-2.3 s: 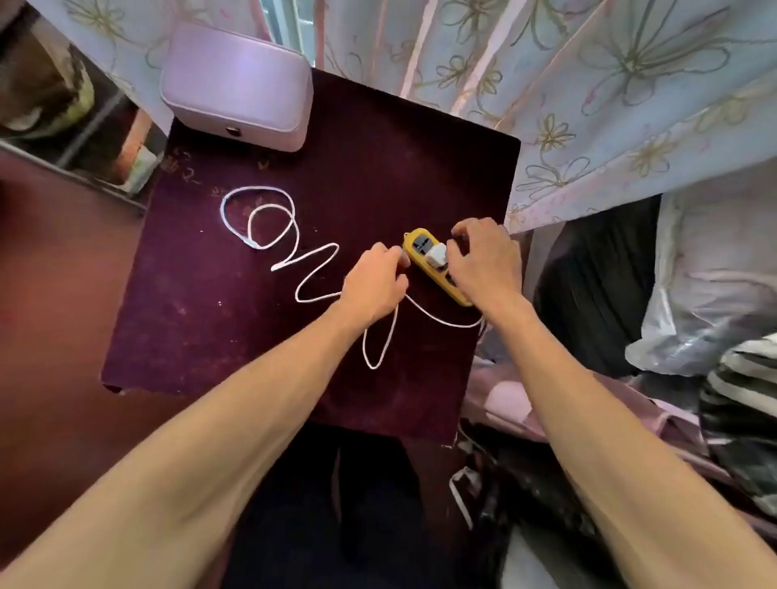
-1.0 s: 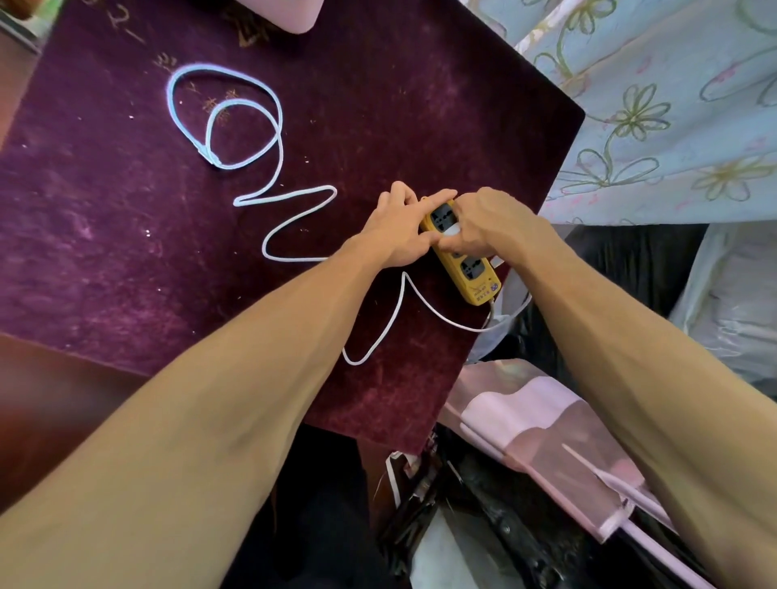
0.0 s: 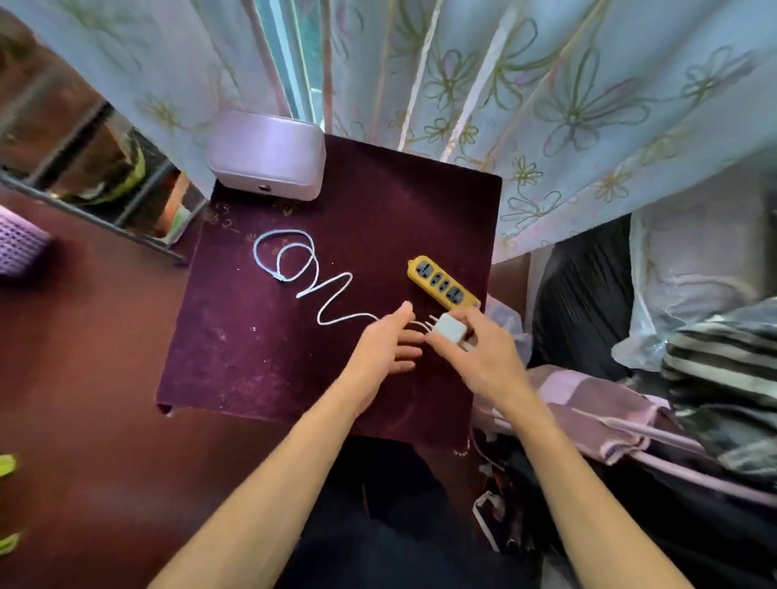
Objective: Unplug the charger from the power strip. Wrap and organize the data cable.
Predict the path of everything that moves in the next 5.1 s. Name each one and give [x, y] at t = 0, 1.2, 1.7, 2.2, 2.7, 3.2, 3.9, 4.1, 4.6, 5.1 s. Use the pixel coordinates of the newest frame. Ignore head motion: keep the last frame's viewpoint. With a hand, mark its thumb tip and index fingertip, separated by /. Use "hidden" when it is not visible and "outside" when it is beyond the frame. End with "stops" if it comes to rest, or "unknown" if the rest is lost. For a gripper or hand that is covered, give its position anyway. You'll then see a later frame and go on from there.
white charger plug: [449, 328] [376, 536] [337, 517] [290, 388] [236, 372] [256, 390] [270, 391] [272, 392] [254, 368] [242, 393]
white data cable: [334, 295] [321, 360] [311, 348] [310, 322] [302, 319] [338, 326] [327, 327] [326, 328] [331, 328] [347, 324]
left hand: [409, 309]/[421, 322] [393, 530]/[397, 502] [362, 512]/[365, 490] [304, 402]/[295, 369] [238, 382]/[239, 372] [325, 325]/[300, 284] [272, 392]/[253, 384] [273, 380]/[251, 390] [259, 373]/[248, 364] [316, 295]/[311, 307]
right hand: [428, 338]/[442, 327] [405, 497]/[402, 501] [377, 490]/[394, 487] [406, 400]/[395, 401] [388, 415]/[391, 430] [394, 425]/[390, 438] [415, 422]/[412, 433] [412, 426]/[408, 433] [413, 426]/[411, 437] [431, 405]/[416, 417]

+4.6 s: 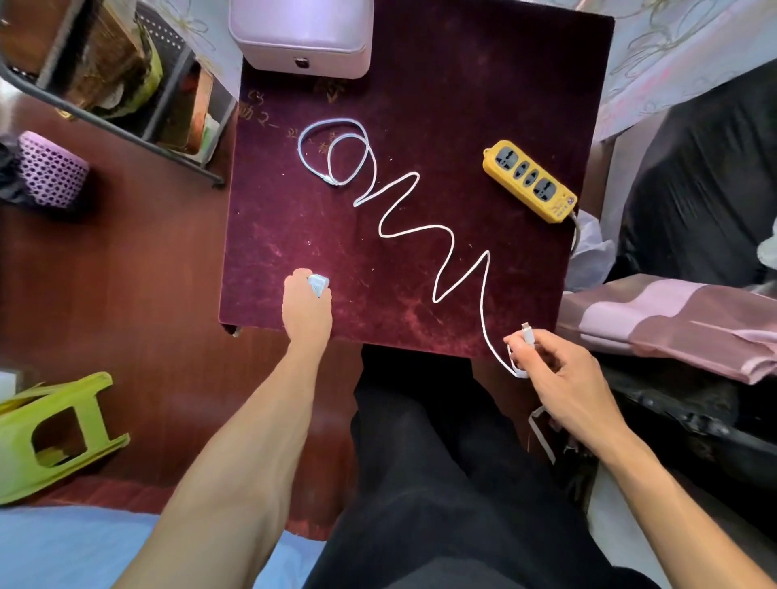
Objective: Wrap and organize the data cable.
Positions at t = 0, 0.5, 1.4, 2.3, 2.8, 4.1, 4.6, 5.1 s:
white charger plug: [318, 284] [313, 308] [290, 429] stops
white data cable: [407, 230] [423, 227] [587, 405] hidden [507, 328] outside hidden outside
left hand: [325, 288]/[311, 280] [383, 194]/[376, 210] [543, 401]/[456, 300] [572, 322]/[585, 402] [304, 401]/[397, 521] unknown
right hand: [515, 339]/[509, 351] [537, 314]/[519, 328] unknown

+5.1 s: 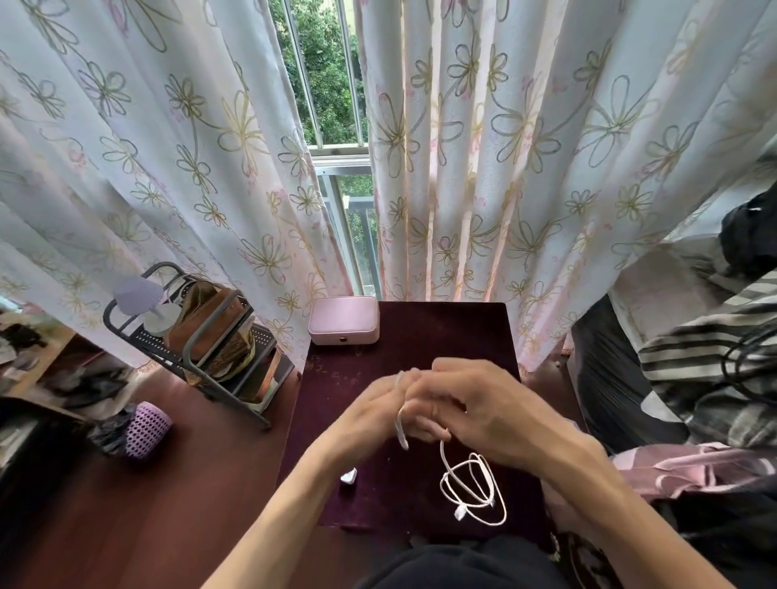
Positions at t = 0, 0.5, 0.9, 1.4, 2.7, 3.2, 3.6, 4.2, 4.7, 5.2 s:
white data cable: [452, 468] [453, 440] [394, 393] [406, 434] [388, 419] [440, 456] [446, 422] [401, 376] [437, 430] [445, 391]
left hand: [420, 377]/[447, 398] [413, 347]/[445, 390] [377, 318]/[398, 295] [429, 386]/[452, 436] [381, 329]/[411, 343] [412, 360]/[452, 459] [431, 364]/[422, 418] [409, 331]/[430, 341] [435, 361]/[478, 460] [416, 345]/[419, 405]
right hand: [409, 404]/[406, 409] [430, 348]/[416, 364] [416, 405]/[401, 414] [416, 434]/[441, 428] [383, 440]/[396, 454] [402, 418]/[435, 417] [424, 337]/[457, 385] [413, 426]/[414, 438] [429, 403]/[455, 402] [451, 358]/[430, 388]

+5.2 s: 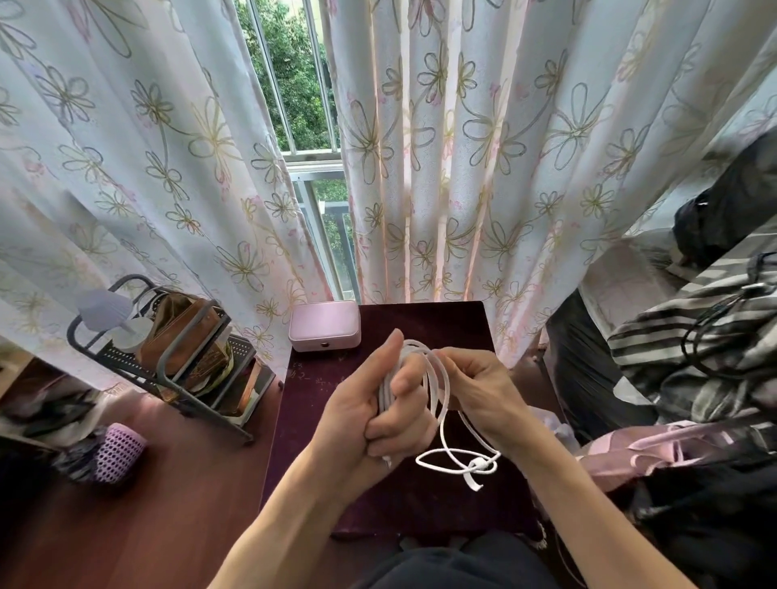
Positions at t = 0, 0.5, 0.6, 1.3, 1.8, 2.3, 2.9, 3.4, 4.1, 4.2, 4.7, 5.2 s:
white data cable: [431, 383] [394, 373] [399, 372] [402, 394] [437, 416] [428, 403] [418, 342] [400, 366] [430, 354] [408, 340] [403, 353] [444, 413]
left hand: [401, 339]/[407, 395] [382, 302]/[425, 329] [394, 308]/[432, 335] [415, 355]/[461, 373] [457, 430]/[511, 429] [441, 350]/[487, 412] [404, 313]/[411, 345] [430, 359]/[437, 401] [408, 316]/[426, 364] [395, 298]/[429, 335] [439, 345]/[451, 380] [445, 364]/[472, 451]
right hand: [434, 350]/[415, 382] [393, 411]/[403, 440] [395, 429]/[418, 447] [440, 418]/[463, 407] [428, 351]/[404, 338] [421, 357]/[421, 376] [435, 322]/[429, 376] [407, 421]/[416, 422] [438, 327]/[440, 366] [429, 352]/[424, 384] [419, 436]/[436, 448] [444, 349]/[445, 357]

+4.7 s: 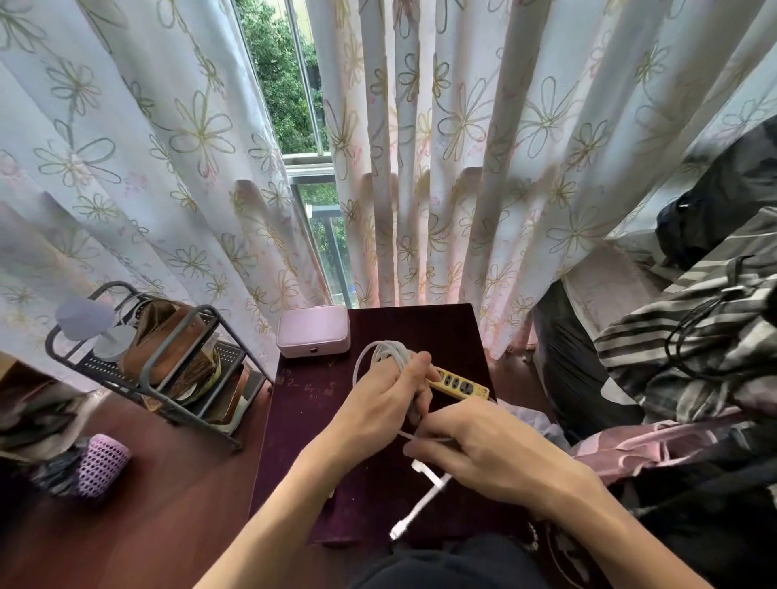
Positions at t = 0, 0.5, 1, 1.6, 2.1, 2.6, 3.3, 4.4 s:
white data cable: [388, 362] [429, 425] [404, 368] [384, 368] [412, 425] [381, 366] [390, 358] [418, 389]
left hand: [424, 354]/[438, 388] [430, 375]/[457, 463] [391, 317]/[428, 381] [424, 365]/[418, 419] [417, 378]/[395, 445] [346, 326]/[359, 358] [406, 326]/[423, 364] [427, 332]/[466, 375]
right hand: [405, 447]/[423, 458] [428, 360]/[430, 367] [417, 354]/[406, 385] [412, 432]/[435, 456] [449, 399]/[428, 401] [405, 398]/[403, 431] [405, 419]/[415, 450] [434, 371]/[443, 382]

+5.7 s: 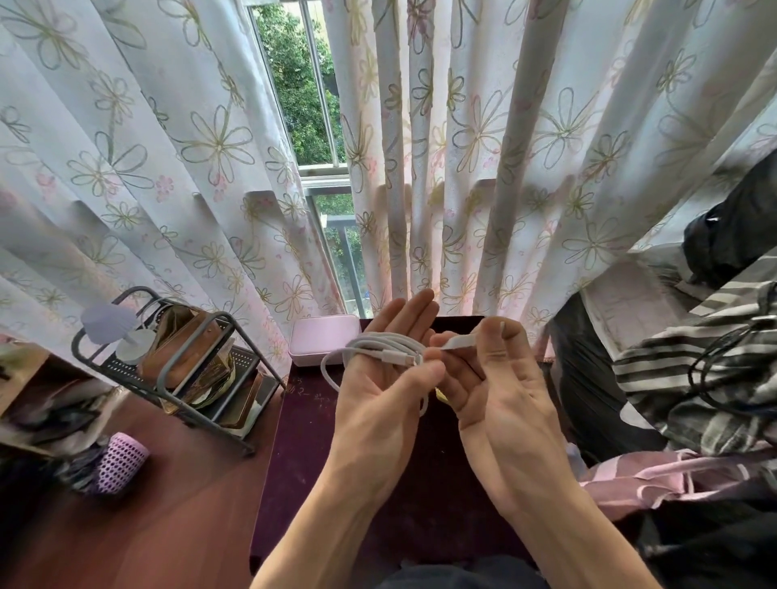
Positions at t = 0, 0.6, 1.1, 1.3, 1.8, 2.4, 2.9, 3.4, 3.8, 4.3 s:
white data cable: [382, 352] [404, 350] [396, 363] [395, 364] [393, 374] [396, 385] [391, 360] [380, 352] [393, 358] [398, 369]
left hand: [440, 371]/[409, 307] [396, 341]/[407, 300] [384, 353]/[383, 313] [384, 356]/[383, 316] [395, 375]/[400, 325] [394, 383]/[394, 331] [381, 355]/[387, 305] [394, 363]/[390, 304] [417, 373]/[427, 311] [430, 389]/[437, 330]
right hand: [485, 324]/[471, 332] [488, 327]/[470, 340] [446, 341]/[440, 311] [424, 366]/[426, 330] [437, 360]/[454, 306] [466, 341]/[454, 336] [443, 393]/[429, 370] [441, 381]/[418, 398] [402, 419]/[412, 393] [406, 420]/[419, 408]

